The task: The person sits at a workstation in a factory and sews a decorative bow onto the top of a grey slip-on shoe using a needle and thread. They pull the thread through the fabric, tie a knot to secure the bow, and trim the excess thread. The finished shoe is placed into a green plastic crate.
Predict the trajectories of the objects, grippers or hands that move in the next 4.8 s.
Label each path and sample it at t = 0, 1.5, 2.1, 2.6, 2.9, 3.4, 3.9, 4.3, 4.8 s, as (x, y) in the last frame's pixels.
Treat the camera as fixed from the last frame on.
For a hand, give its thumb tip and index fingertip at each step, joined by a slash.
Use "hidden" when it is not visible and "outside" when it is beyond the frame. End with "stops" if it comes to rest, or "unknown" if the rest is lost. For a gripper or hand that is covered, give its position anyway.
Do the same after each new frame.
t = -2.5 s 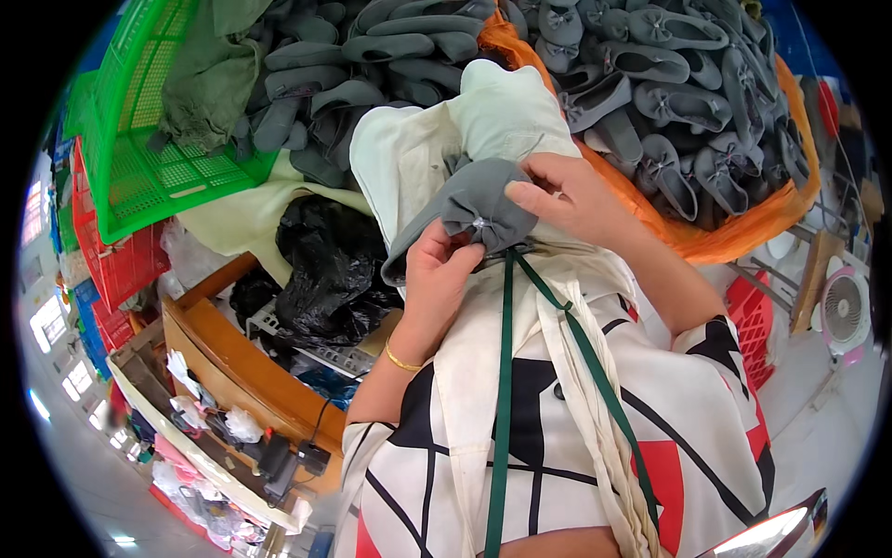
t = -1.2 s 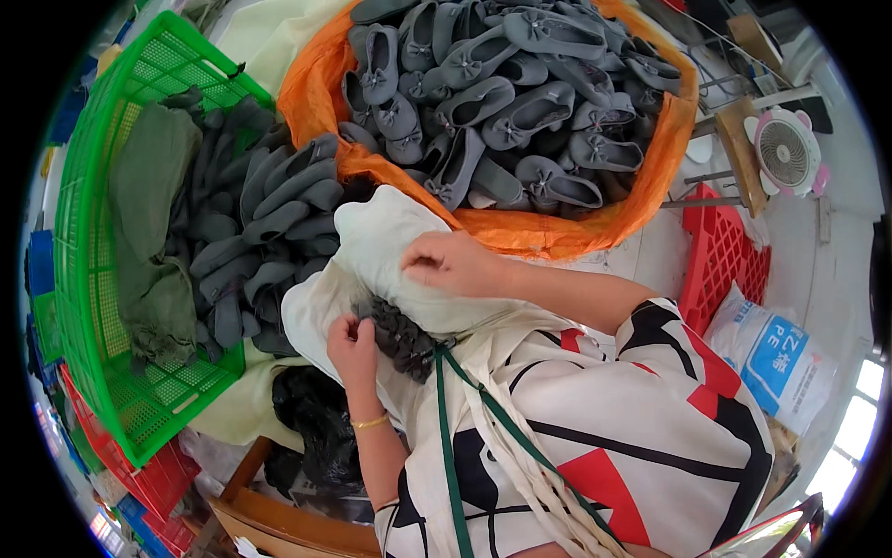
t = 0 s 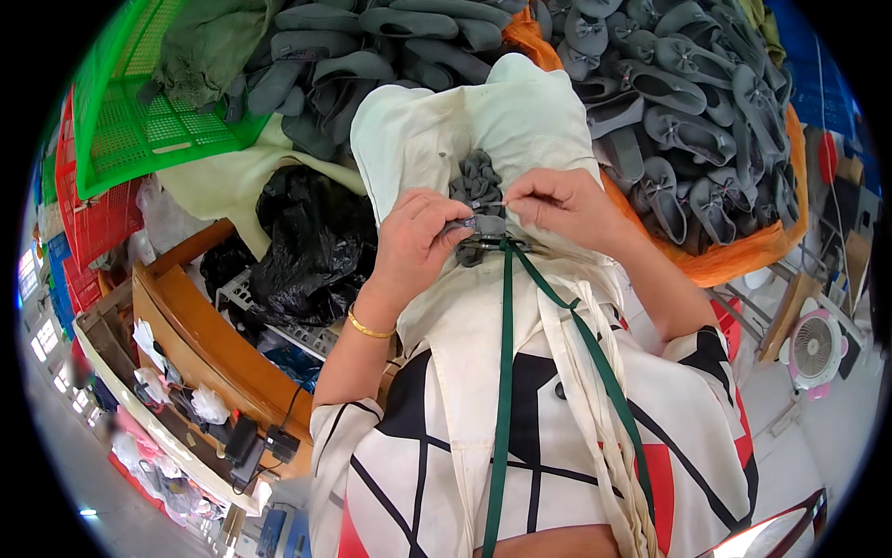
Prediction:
grey fabric bow: (477, 225) (483, 263) (479, 248) (464, 240) (439, 225) (481, 196) (539, 120) (586, 133) (578, 130)
sewing needle with thread: (493, 204) (487, 245) (487, 233) (605, 151) (674, 107) (499, 186) hidden hidden hidden
left hand: (465, 230)/(463, 212) (478, 268)/(476, 251) (483, 263)/(483, 247) (477, 237)/(471, 222) (441, 230)/(432, 219) (485, 197)/(483, 193) (386, 100)/(390, 103) (448, 124)/(453, 121) (423, 89)/(414, 88)
right hand: (519, 206)/(513, 204) (501, 258)/(497, 258) (490, 254)/(486, 233) (478, 240)/(486, 245) (732, 102)/(732, 117) (510, 198)/(507, 179) (555, 130)/(556, 117) (588, 141)/(590, 119) (588, 128)/(592, 120)

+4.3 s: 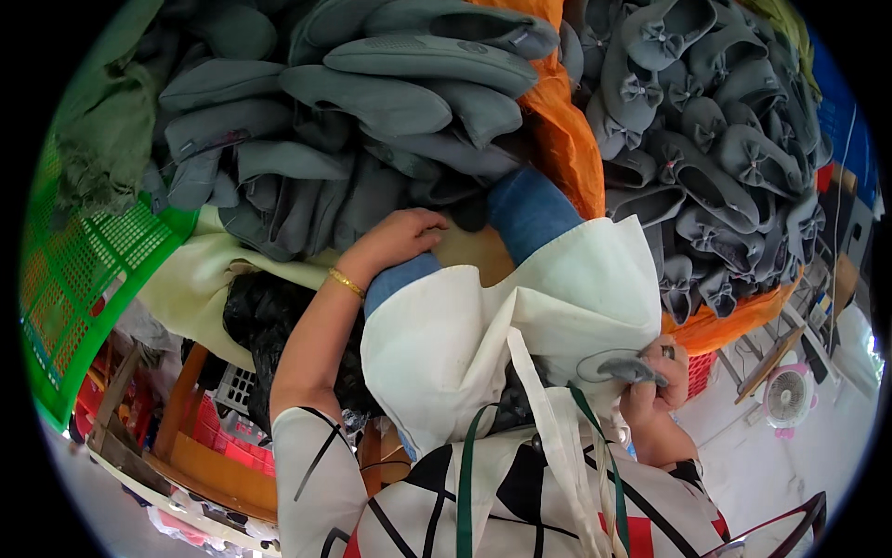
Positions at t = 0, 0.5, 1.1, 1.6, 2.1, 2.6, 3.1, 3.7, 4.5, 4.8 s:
grey slip-on shoe: hidden hidden (301, 273) (375, 412) (376, 430) (435, 446) (443, 449) (430, 430) (436, 434) (438, 435)
grey fabric bow: (634, 371) (628, 379) (596, 335) (560, 322) (566, 340) (490, 426) (414, 459) (403, 447) (416, 447) (415, 446)
sewing needle with thread: hidden hidden hidden hidden hidden hidden (491, 429) (694, 380) (459, 440) (458, 440)
left hand: (440, 240)/(444, 225) (400, 196)/(385, 189) (271, 317)/(270, 317) (418, 438)/(376, 434) (423, 429)/(395, 420) (447, 450)/(452, 428) (425, 449)/(432, 444) (398, 437)/(406, 425) (436, 438)/(426, 427) (438, 438)/(427, 427)
right hand: (633, 376)/(644, 358) (639, 382)/(647, 361) (608, 352)/(617, 346) (586, 341)/(593, 328) (593, 354)/(588, 347) (515, 431)/(511, 424) (505, 442)/(495, 436) (695, 389)/(691, 386) (481, 446)/(473, 436) (480, 446)/(474, 437)

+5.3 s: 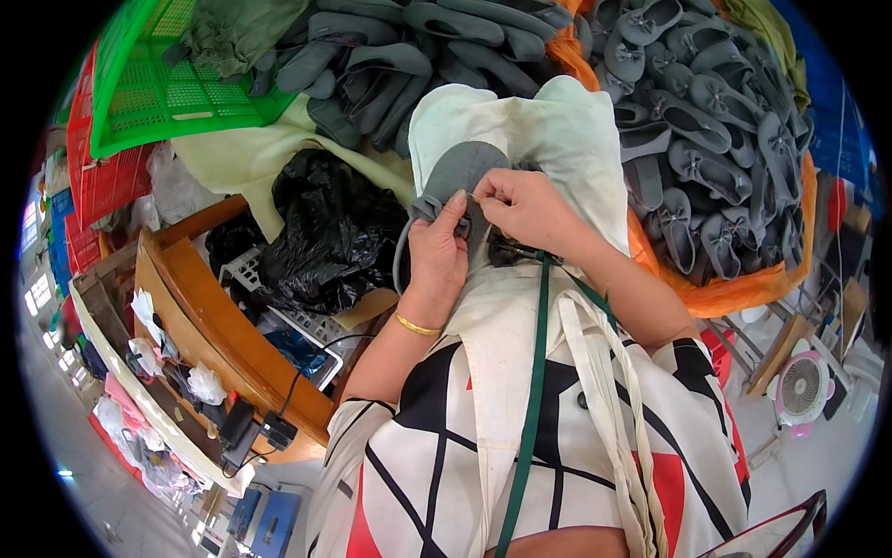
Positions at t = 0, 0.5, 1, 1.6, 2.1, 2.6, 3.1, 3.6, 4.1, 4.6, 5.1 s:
grey slip-on shoe: (453, 195) (454, 195) (452, 196) (430, 223) (515, 184) (526, 191) (522, 189) stops
grey fabric bow: (433, 211) (429, 207) (435, 209) (471, 209) (527, 213) (525, 221) (513, 213) (517, 214) (515, 215) (521, 217) (534, 226)
sewing needle with thread: (471, 195) (473, 195) (478, 184) (484, 194) (633, 161) (700, 180) (648, 179) (529, 226) (524, 227) (527, 227) (536, 234)
left hand: (461, 193)/(451, 189) (455, 189)/(449, 189) (465, 195)/(464, 186) (493, 214)/(495, 216) (515, 225)/(510, 211) (532, 225)/(529, 209) (511, 225)/(512, 221) (504, 219)/(515, 221) (504, 219)/(516, 222) (508, 223)/(514, 219) (525, 233)/(524, 227)
right hand: (489, 203)/(486, 202) (489, 203)/(484, 195) (482, 193)/(484, 186) (495, 184)/(501, 181) (645, 159)/(643, 170) (706, 184)/(702, 188) (668, 175)/(665, 171) (545, 239)/(537, 230) (543, 238)/(534, 229) (543, 237)/(536, 229) (542, 240)/(540, 244)

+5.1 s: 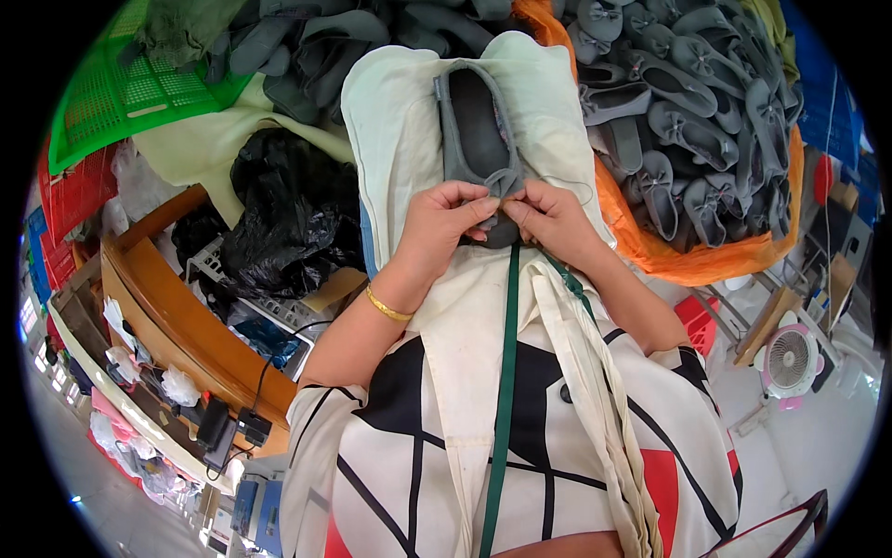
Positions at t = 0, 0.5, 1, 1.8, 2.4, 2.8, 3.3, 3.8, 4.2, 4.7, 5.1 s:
grey slip-on shoe: (479, 148) (479, 146) (479, 147) (476, 148) (464, 166) (462, 165) (466, 172) stops
grey fabric bow: (499, 193) (503, 192) (503, 193) (494, 196) (457, 219) (452, 234) (475, 241) (483, 240) stops
sewing needle with thread: (502, 201) (508, 202) (505, 204) (494, 177) (469, 215) (555, 232) (661, 260) (688, 272) (742, 271) (459, 208) (483, 232)
left hand: (488, 201)/(487, 194) (491, 198)/(491, 192) (494, 200)/(493, 196) (490, 204)/(489, 200) (475, 225)/(472, 219) (468, 237)/(472, 225) (468, 250)/(464, 235) (475, 249)/(472, 234) (465, 251)/(463, 240) (467, 254)/(471, 251) (466, 255)/(471, 251)
right hand: (508, 207)/(506, 212) (516, 210)/(505, 209) (506, 209)/(501, 201) (501, 179)/(504, 168) (480, 223)/(490, 218) (490, 264)/(493, 264) (735, 242)/(712, 254) (757, 260)/(744, 270) (764, 274)/(751, 273) (477, 214)/(474, 207) (500, 240)/(495, 233)

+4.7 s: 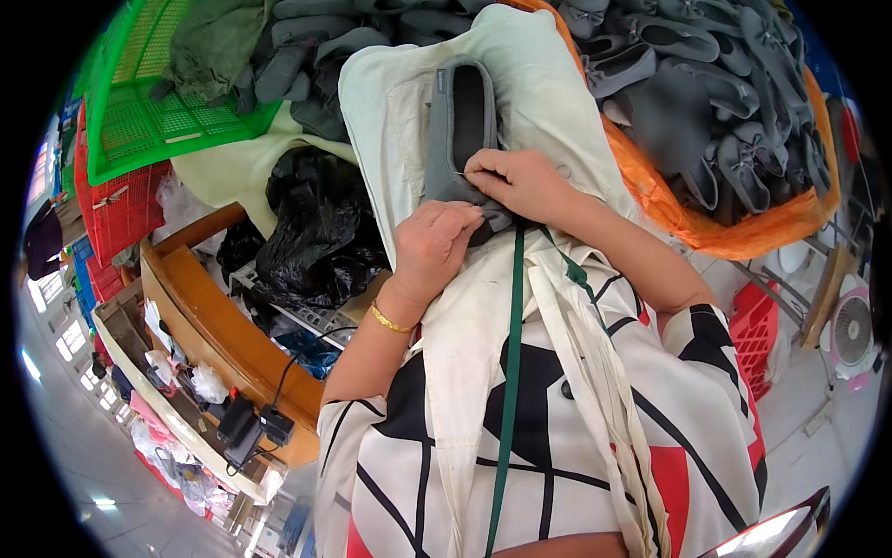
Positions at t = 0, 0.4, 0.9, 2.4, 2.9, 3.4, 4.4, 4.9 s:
sewing needle with thread: (460, 174) (488, 196) (482, 198) (447, 192) (469, 151) (627, 29) (481, 208) (478, 205)
left hand: (475, 221)/(475, 215) (474, 223)/(475, 214) (474, 223)/(475, 212) (457, 224)/(474, 203) (468, 216)/(464, 206) stops
right hand: (478, 178)/(476, 173) (506, 200)/(501, 195) (506, 200)/(500, 197) (461, 190)/(461, 183) (466, 129)/(467, 148) (677, 30)/(662, 32) (503, 216)/(502, 210) (498, 223)/(502, 214)

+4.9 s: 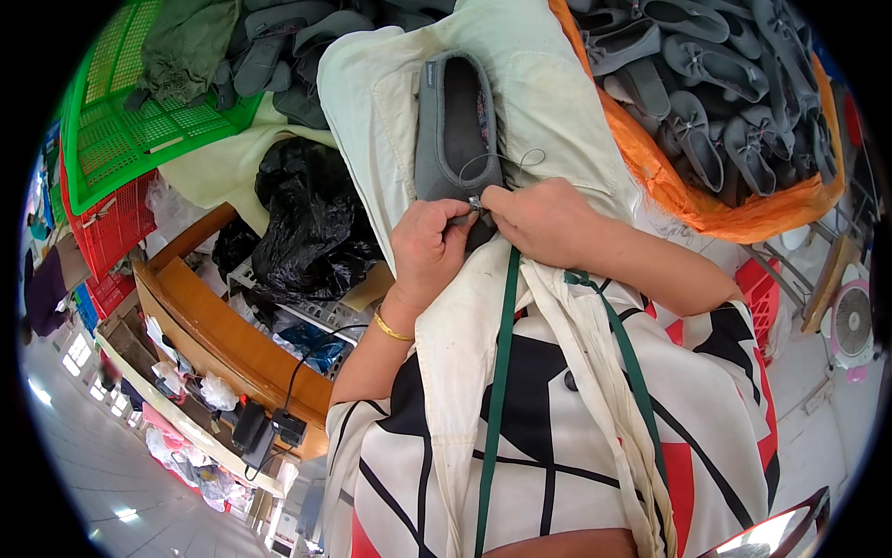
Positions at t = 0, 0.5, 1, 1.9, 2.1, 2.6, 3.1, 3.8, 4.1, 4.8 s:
grey slip-on shoe: (457, 142) (456, 140) (456, 139) (453, 141) (461, 144) (458, 142) (452, 140) (448, 145) (427, 133) (407, 155)
grey fabric bow: (474, 206) (464, 208) (470, 219) (480, 212) (482, 212) (480, 212) (477, 212) (468, 195) (441, 177) (363, 132)
sewing needle with thread: (479, 202) (471, 200) (464, 187) (465, 159) (534, 95) (462, 153) (459, 170) (450, 108) (473, 129) (512, 84)
left hand: (468, 218)/(463, 213) (465, 216)/(458, 202) (466, 224)/(468, 205) (470, 224)/(470, 202) (466, 224)/(469, 204) (456, 221)/(467, 202) (455, 223)/(463, 203) (469, 226)/(431, 220) (417, 209)/(390, 202) (324, 107)/(316, 107)
right hand: (501, 220)/(505, 211) (485, 211)/(496, 202) (472, 193)/(480, 190) (461, 129)/(467, 154) (550, 59)/(539, 83) (504, 175)/(486, 168) (482, 176)/(490, 174) (460, 136)/(478, 137) (474, 126)/(482, 126) (515, 93)/(522, 89)

